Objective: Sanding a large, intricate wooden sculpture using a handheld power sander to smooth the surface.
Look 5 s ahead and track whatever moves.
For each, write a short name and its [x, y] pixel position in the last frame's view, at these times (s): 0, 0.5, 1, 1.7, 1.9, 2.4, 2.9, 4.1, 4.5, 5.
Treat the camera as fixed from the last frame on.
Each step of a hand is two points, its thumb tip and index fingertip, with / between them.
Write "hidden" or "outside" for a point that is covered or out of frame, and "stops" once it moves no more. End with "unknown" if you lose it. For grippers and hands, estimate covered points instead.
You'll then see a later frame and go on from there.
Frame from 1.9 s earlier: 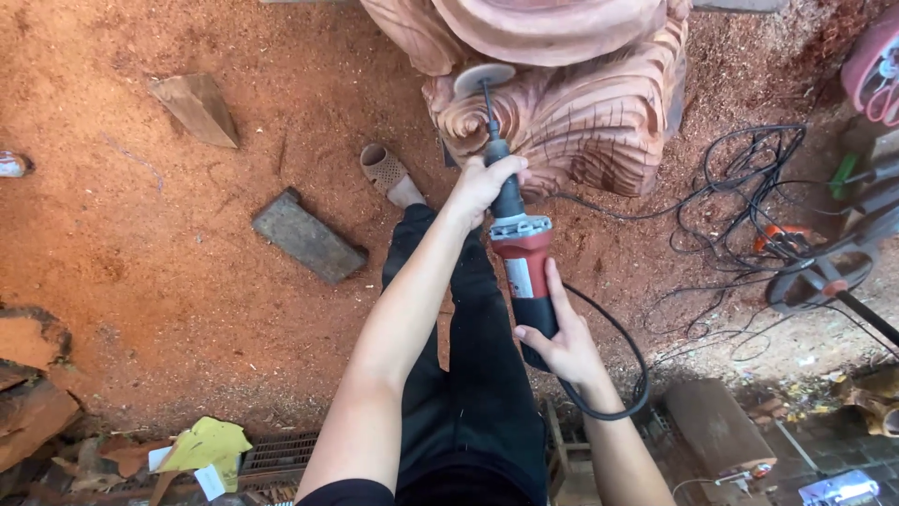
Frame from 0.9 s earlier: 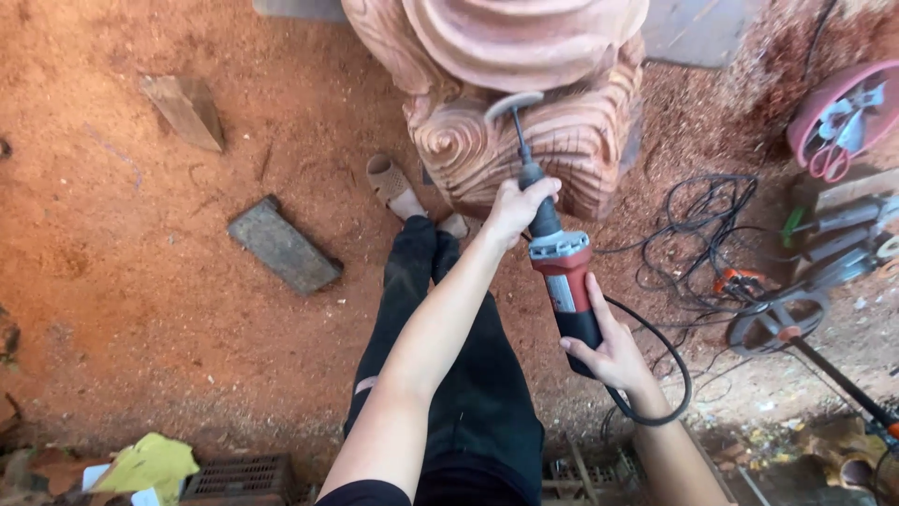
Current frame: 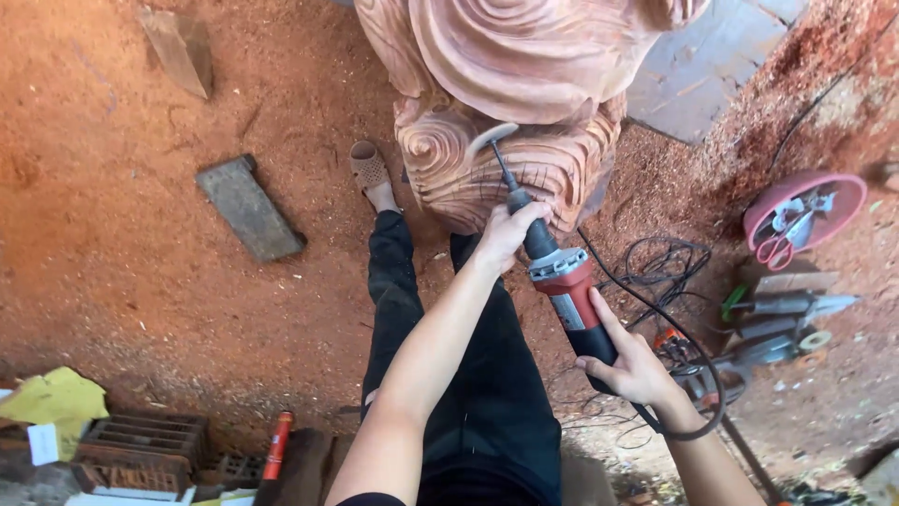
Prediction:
red and black corded power sander: [560, 273] [563, 274] [564, 269] [556, 274] [532, 302] [518, 307] [516, 273] [525, 282] [503, 288] [490, 288]
left hand: [551, 202]/[548, 215] [556, 202]/[551, 215] [548, 199]/[542, 211] [538, 207]/[537, 209] [505, 242]/[510, 234] [516, 258]/[515, 251] [529, 218]/[521, 219] [517, 227]/[515, 216] [496, 232]/[493, 217] [480, 230]/[477, 213]
right hand: [580, 368]/[588, 294] [586, 367]/[590, 291] [596, 366]/[595, 289] [593, 375]/[589, 295] [609, 372]/[588, 308] [563, 365]/[579, 296] [523, 278]/[527, 249] [531, 286]/[530, 259] [509, 291]/[509, 264] [488, 291]/[488, 261]

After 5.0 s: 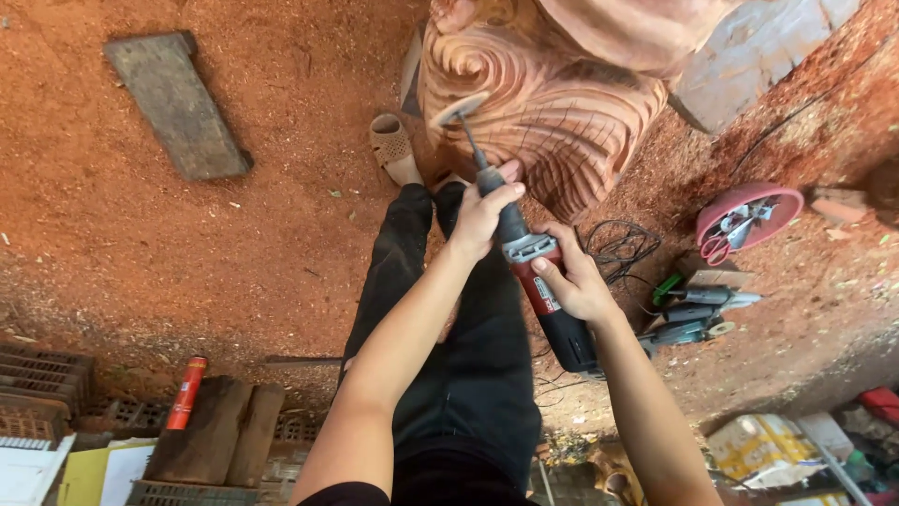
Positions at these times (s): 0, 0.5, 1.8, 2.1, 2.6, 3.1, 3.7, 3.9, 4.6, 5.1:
red and black corded power sander: [531, 254] [546, 250] [534, 235] [533, 237] [518, 227] [564, 188] [552, 168] [524, 163] [533, 152] [525, 152]
left hand: [532, 186]/[520, 166] [547, 187]/[525, 166] [526, 171]/[525, 161] [527, 172]/[524, 163] [509, 154]/[507, 159] [527, 118]/[529, 132] [514, 97]/[515, 111] [490, 84]/[498, 102] [396, 115]/[431, 130] [502, 74]/[508, 78]
right hand: [534, 259]/[536, 224] [555, 255]/[557, 224] [534, 241]/[538, 207] [533, 243]/[539, 207] [515, 234]/[521, 198] [559, 195]/[552, 155] [541, 170]/[535, 133] [525, 161]/[521, 128] [549, 140]/[540, 128] [535, 141]/[533, 122]

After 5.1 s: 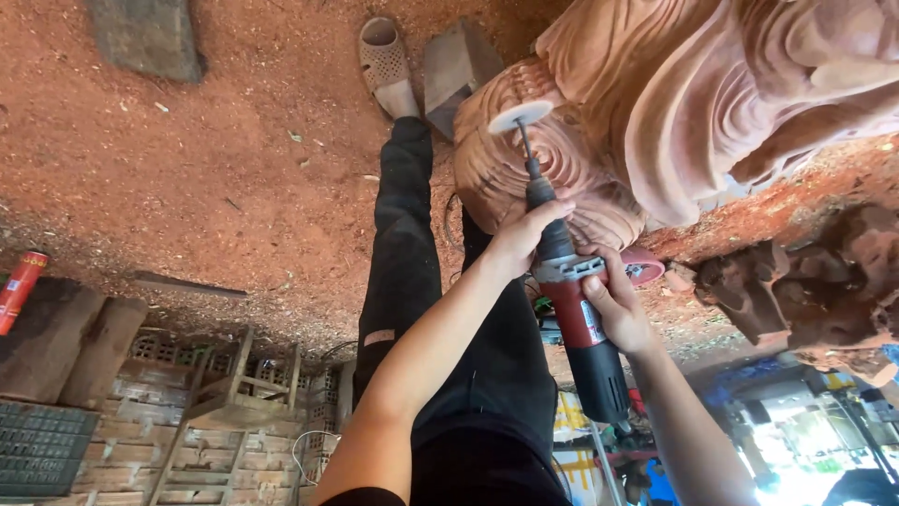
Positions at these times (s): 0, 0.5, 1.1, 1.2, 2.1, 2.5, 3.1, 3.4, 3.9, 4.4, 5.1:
red and black corded power sander: [569, 274] [557, 266] [538, 244] [537, 246] [520, 216] [510, 239] [494, 268] [487, 294] [467, 303] [431, 270] [413, 231]
left hand: [575, 204]/[572, 199] [551, 192]/[550, 199] [539, 173]/[540, 191] [539, 175]/[540, 193] [528, 146]/[539, 173] [515, 171]/[522, 195] [509, 204]/[506, 219] [510, 239]/[505, 230] [500, 252]/[487, 227] [467, 224]/[461, 203] [449, 193]/[445, 191]
right hand: [585, 279]/[582, 252] [567, 268]/[566, 238] [548, 242]/[550, 214] [548, 246]/[549, 219] [523, 212]/[529, 192] [515, 233]/[522, 214] [501, 273]/[506, 251] [491, 300]/[501, 274] [473, 311]/[486, 286] [434, 277]/[452, 257] [412, 235]/[431, 219]

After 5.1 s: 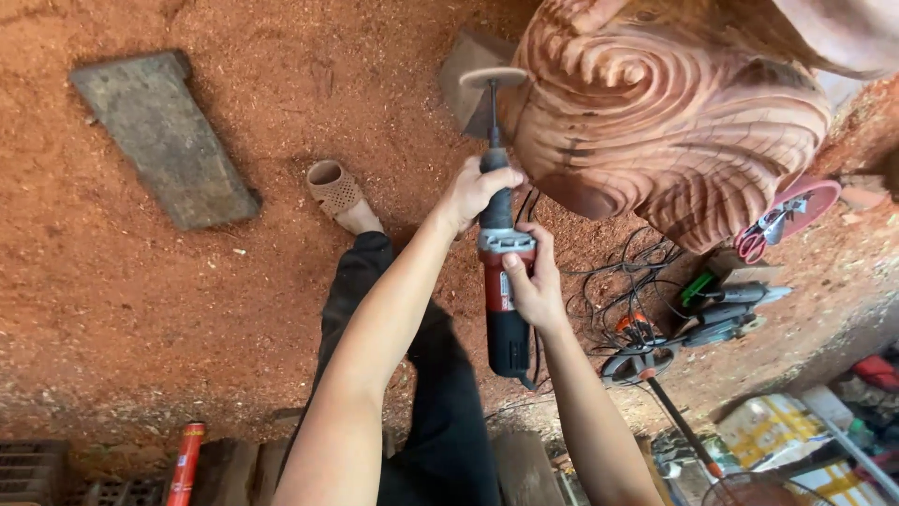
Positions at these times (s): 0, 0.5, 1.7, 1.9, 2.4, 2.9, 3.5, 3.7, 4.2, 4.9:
red and black corded power sander: [506, 247] [536, 289] [612, 329] [632, 327] [694, 334] [814, 292] outside outside [805, 300] [879, 286]
left hand: [530, 179]/[523, 182] [560, 219]/[551, 215] [642, 262]/[622, 268] [661, 258]/[638, 262] [709, 248]/[685, 237] [840, 201]/[808, 208] [863, 177]/[848, 178] [883, 179]/[858, 188] [843, 208]/[803, 199] outside/[873, 206]
right hand: [507, 252]/[520, 225] [538, 295]/[556, 262] [618, 337]/[625, 300] [639, 337]/[646, 298] [699, 352]/[703, 305] [809, 308]/[809, 260] outside/[886, 220] outside/[882, 233] [809, 307]/[806, 263] [877, 297]/[866, 246]

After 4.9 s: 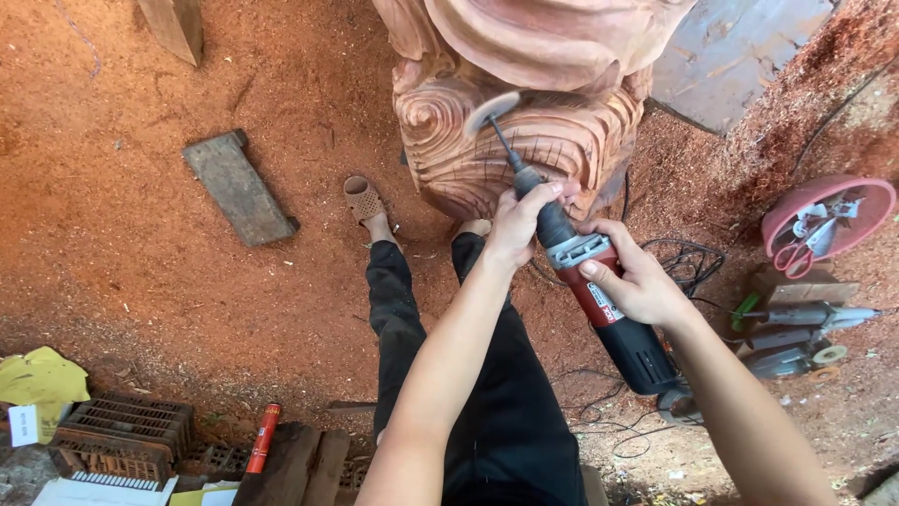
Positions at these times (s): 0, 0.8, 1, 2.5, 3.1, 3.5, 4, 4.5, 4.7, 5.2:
red and black corded power sander: [580, 254] [520, 267] [525, 267] [553, 276] [547, 280] [513, 300] [541, 321] [555, 277] [556, 283] [570, 281]
left hand: [567, 180]/[566, 193] [539, 206]/[530, 210] [550, 210]/[542, 214] [588, 201]/[569, 201] [576, 216]/[562, 210] [503, 239]/[507, 228] [570, 261]/[575, 255] [601, 214]/[586, 212] [591, 219]/[589, 212] [603, 213]/[597, 210]
right hand: [578, 263]/[580, 225] [529, 271]/[539, 244] [533, 275]/[544, 248] [576, 288]/[564, 257] [556, 286]/[557, 255] outside/[671, 503] [558, 328]/[581, 273] [567, 286]/[569, 259] [567, 290]/[571, 262] [566, 278]/[568, 257]

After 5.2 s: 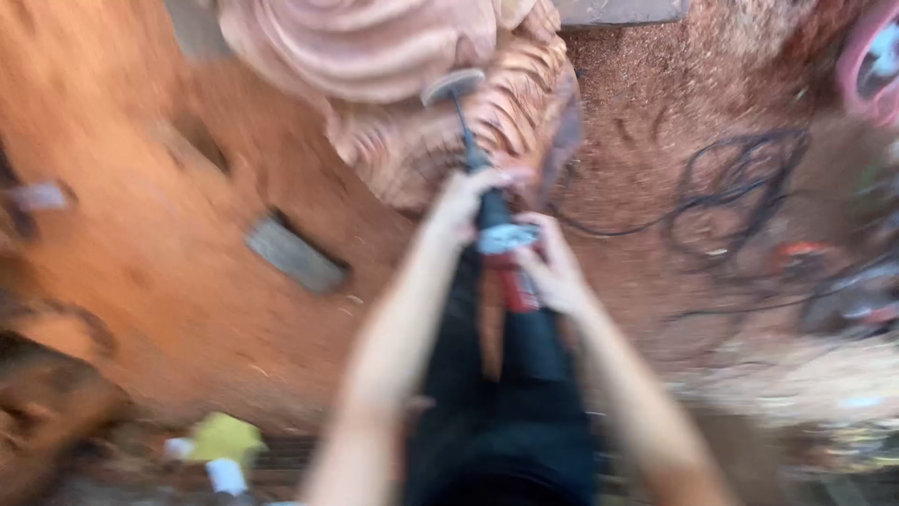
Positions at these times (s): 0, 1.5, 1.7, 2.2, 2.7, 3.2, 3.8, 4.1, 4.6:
red and black corded power sander: [507, 243] [485, 246] [477, 246] [476, 248] [474, 258] [485, 264] [479, 270] [463, 269] [461, 276]
left hand: [500, 169]/[503, 166] [472, 181]/[470, 180] [459, 183]/[460, 180] [451, 186]/[456, 184] [439, 204]/[446, 199] [460, 206]/[463, 184] [453, 214]/[455, 184] [431, 219]/[439, 202] [432, 227]/[439, 224]
right hand: [499, 243]/[504, 219] [489, 249]/[491, 219] [477, 250]/[479, 220] [472, 254]/[474, 222] [477, 261]/[476, 228] [482, 272]/[484, 239] [473, 280]/[475, 242] [457, 279]/[458, 242] [457, 287]/[457, 250]

